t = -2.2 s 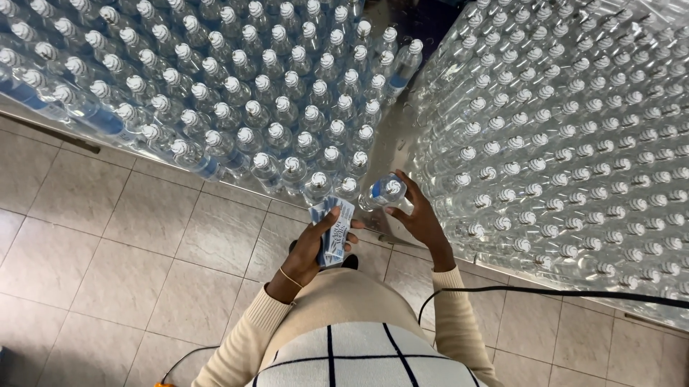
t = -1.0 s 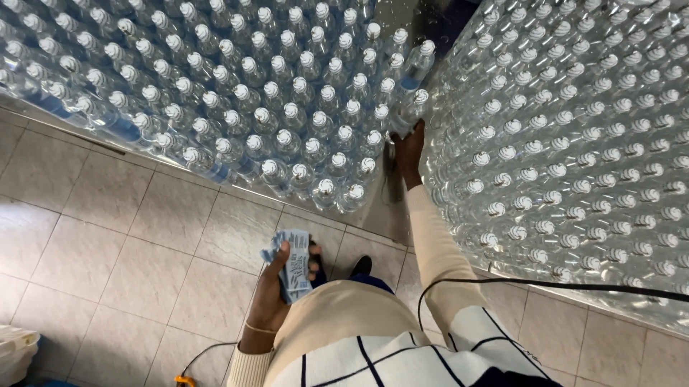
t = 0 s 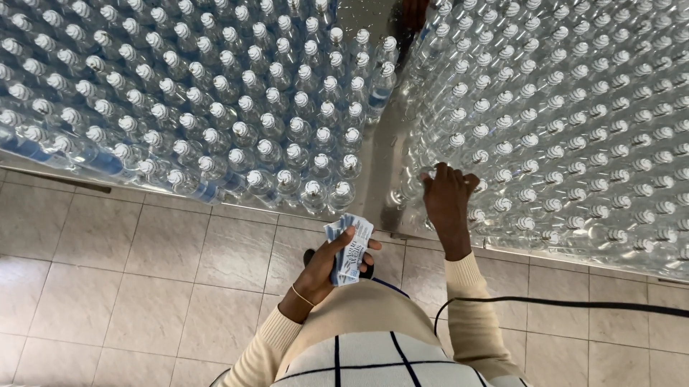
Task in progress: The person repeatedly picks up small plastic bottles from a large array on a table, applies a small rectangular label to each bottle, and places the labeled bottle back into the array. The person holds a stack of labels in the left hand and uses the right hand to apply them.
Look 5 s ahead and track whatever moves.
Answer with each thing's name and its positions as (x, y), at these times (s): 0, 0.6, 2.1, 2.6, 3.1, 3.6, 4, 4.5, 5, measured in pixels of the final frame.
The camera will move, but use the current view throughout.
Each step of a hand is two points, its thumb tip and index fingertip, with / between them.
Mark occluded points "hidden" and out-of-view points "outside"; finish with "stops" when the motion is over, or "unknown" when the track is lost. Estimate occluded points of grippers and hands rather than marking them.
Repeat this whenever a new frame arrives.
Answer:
stack of blue and white labels: (350, 249) (348, 256) (338, 248) (334, 250) (329, 248) (320, 248) (311, 249) (311, 248) (341, 259)
clear bottle with white cap: (415, 187) (374, 193) (374, 193) (375, 195) (376, 194) (375, 190) (378, 154) (367, 114) (367, 114)
blue and white sleeve label: hidden hidden (379, 219) (377, 194) (374, 195) (371, 193) (372, 163) (364, 125) (364, 125)
left hand: (350, 228)/(373, 231) (355, 233)/(378, 241) (339, 226)/(361, 233) (331, 229)/(354, 229) (325, 226)/(349, 227) (314, 228)/(337, 226) (306, 227)/(328, 225) (306, 228)/(329, 225) (347, 238)/(368, 245)
right hand: (420, 176)/(435, 174) (361, 244)/(362, 221) (398, 202)/(388, 182) (394, 193)/(389, 170) (372, 208)/(384, 182) (367, 205)/(381, 185) (365, 172)/(379, 154) (371, 166)/(396, 146) (359, 240)/(365, 217)

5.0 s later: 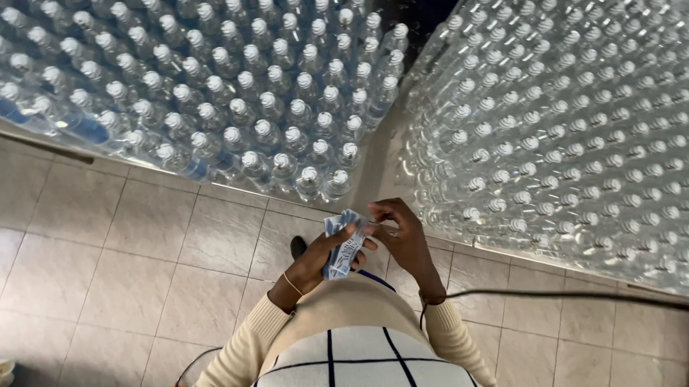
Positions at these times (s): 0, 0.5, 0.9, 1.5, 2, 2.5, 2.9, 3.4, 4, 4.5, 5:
stack of blue and white labels: (344, 246) (351, 255) (329, 248) (346, 247) (346, 248) (329, 242) (328, 241) (322, 239) (318, 240) (317, 241) (330, 235)
clear bottle with white cap: hidden hidden (429, 142) (380, 181) (380, 181) (380, 181) (383, 177) (379, 179) (372, 137) (367, 129) (367, 129)
clear bottle with white cap: hidden hidden hidden hidden hidden hidden hidden hidden hidden (438, 120) (398, 174)
blue and white sleeve label: hidden hidden hidden hidden (351, 251) (381, 187) (382, 178) (372, 183) (363, 149) (360, 141) (360, 141)
left hand: (353, 225)/(373, 234) (358, 235)/(379, 249) (335, 226)/(355, 239) (357, 229)/(372, 239) (352, 230)/(369, 241) (333, 223)/(353, 233) (331, 221)/(352, 227) (323, 220)/(345, 222) (319, 220)/(340, 223) (318, 221)/(338, 222) (332, 214)/(354, 220)
right hand: (364, 228)/(371, 205) (409, 160)/(436, 162) (410, 149)/(439, 151) (372, 234)/(377, 214) (376, 229)/(381, 206) (410, 169)/(410, 154) (382, 187)/(408, 163) (364, 192)/(390, 168) (359, 156)/(379, 132) (417, 124)/(456, 122) (380, 179)/(417, 169)

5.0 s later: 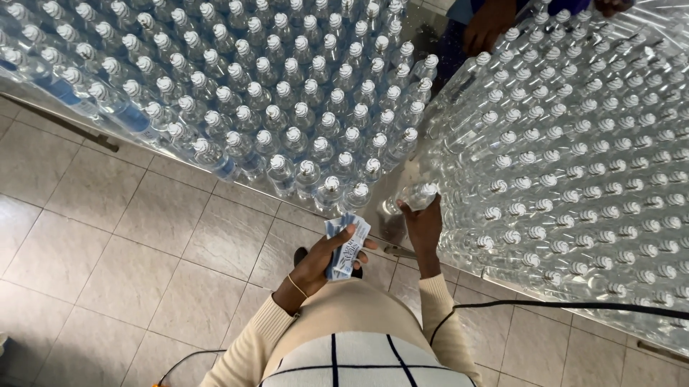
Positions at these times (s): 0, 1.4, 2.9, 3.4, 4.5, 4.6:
stack of blue and white labels: (346, 247) (348, 254) (334, 253) (331, 255) (355, 259) (354, 259)
clear bottle with white cap: (415, 198) (396, 206) (393, 195) (387, 170) stops
blue and white sleeve label: hidden (408, 202) (390, 197) (381, 179) stops
left hand: (351, 227)/(370, 235) (357, 233)/(374, 246) (337, 234)/(355, 241) (337, 234)/(355, 240) (365, 239)/(381, 251) (362, 240)/(380, 252)
right hand: (397, 200)/(433, 194) (426, 201)/(430, 192) (378, 208)/(396, 192) (367, 184)/(397, 161) (394, 213)/(407, 205) (387, 227)/(400, 208)

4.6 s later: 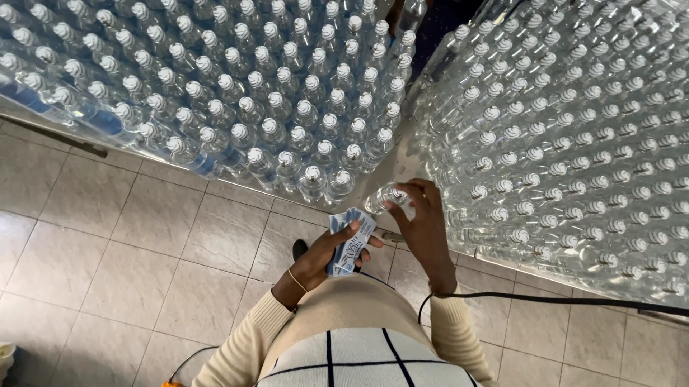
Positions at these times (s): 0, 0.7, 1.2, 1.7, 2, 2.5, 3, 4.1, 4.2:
stack of blue and white labels: (351, 242) (356, 243) (341, 235) (340, 238) (338, 236) (337, 238) (345, 243) (366, 250) (365, 255)
clear bottle with white cap: (385, 199) (386, 195) (386, 195) (386, 198) (385, 197) (385, 199) (375, 175) (381, 167) (381, 167)
blue and white sleeve label: hidden (372, 233) (393, 188) (395, 193) (390, 195) (382, 200) (371, 184) (366, 178) (366, 178)
left hand: (358, 222)/(377, 233) (359, 221)/(379, 234) (346, 213)/(365, 224) (344, 217)/(363, 224) (340, 214)/(359, 222) (339, 216)/(360, 224) (349, 222)/(368, 230) (372, 229)/(394, 243) (375, 236)/(393, 246)
right hand: (383, 207)/(395, 188) (387, 226)/(388, 215) (410, 196)/(408, 187) (387, 207)/(419, 170) (382, 210)/(412, 175) (372, 213)/(393, 192) (368, 191)/(400, 166) (392, 226)/(399, 204) (382, 245)/(384, 222)

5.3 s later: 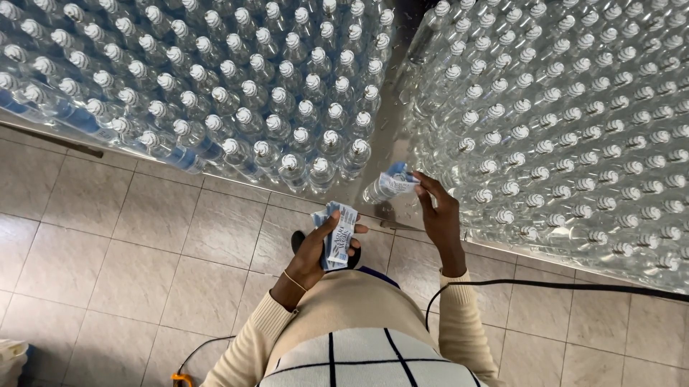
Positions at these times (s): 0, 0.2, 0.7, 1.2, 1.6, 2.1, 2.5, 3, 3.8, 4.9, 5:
stack of blue and white labels: (338, 235) (342, 238) (330, 233) (329, 233) (322, 236) (327, 235) (351, 234) (362, 241) (349, 232) (333, 235) (332, 235)
clear bottle with white cap: (383, 188) (387, 185) (385, 185) (389, 186) (365, 183) (357, 187) stops
clear bottle with white cap: hidden hidden hidden hidden hidden (465, 158) (438, 175) (391, 191) stops
blue and white sleeve label: (397, 182) (392, 180) (394, 188) (389, 188) (360, 190) (358, 190) (358, 190) hidden hidden hidden hidden
left hand: (336, 212)/(360, 218) (342, 214)/(364, 220) (327, 211)/(350, 215) (326, 211)/(350, 216) (319, 213)/(342, 217) (326, 213)/(348, 218) (353, 212)/(377, 221) (373, 220)/(390, 233) (352, 211)/(375, 220) (332, 213)/(355, 219) (331, 213)/(354, 219)
right hand: (419, 186)/(415, 172) (389, 197)/(402, 175) (386, 200)/(418, 168) (382, 201)/(402, 178) (362, 199)/(387, 174) (468, 150)/(498, 140) (437, 164)/(451, 165) (376, 229)/(381, 208) (417, 185)/(416, 178) (378, 210)/(397, 194) (378, 209)/(396, 194)

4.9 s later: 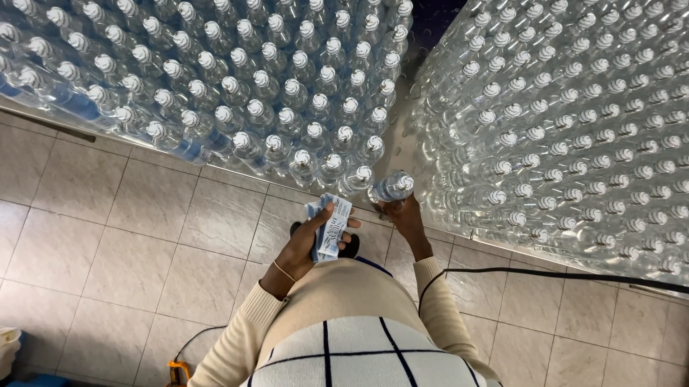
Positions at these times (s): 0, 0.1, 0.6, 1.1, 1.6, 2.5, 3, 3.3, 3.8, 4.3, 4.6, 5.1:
stack of blue and white labels: (331, 227) (330, 227) (325, 228) (281, 249) (305, 228) (364, 236) (364, 239) (356, 234) (346, 233) (345, 232) stops
clear bottle with white cap: (391, 188) (390, 188) (397, 159) (414, 48) (421, 44) stops
blue and white sleeve label: (391, 188) (389, 189) (389, 165) (407, 62) (413, 62) stops
blue and white sleeve label: hidden hidden hidden hidden hidden hidden (380, 232) (418, 182) (425, 164) (427, 161) (417, 169) (409, 167)
left hand: (331, 205)/(354, 211) (330, 204)/(353, 211) (326, 205)/(348, 212) (270, 227)/(293, 225) (301, 206)/(324, 209) (376, 215)/(393, 232) (373, 217)/(389, 235) (361, 212)/(383, 224) (354, 212)/(376, 221) (351, 210)/(372, 218) stops
right hand: (376, 202)/(396, 186) (376, 201)/(395, 186) (378, 172)/(403, 151) (398, 66)/(418, 54) (462, 69)/(482, 55) (384, 230)/(390, 205) (394, 224)/(398, 202) (429, 178)/(430, 165) (438, 158)/(440, 141) (441, 159)/(448, 134) (438, 169)/(438, 153) (404, 182)/(429, 153)

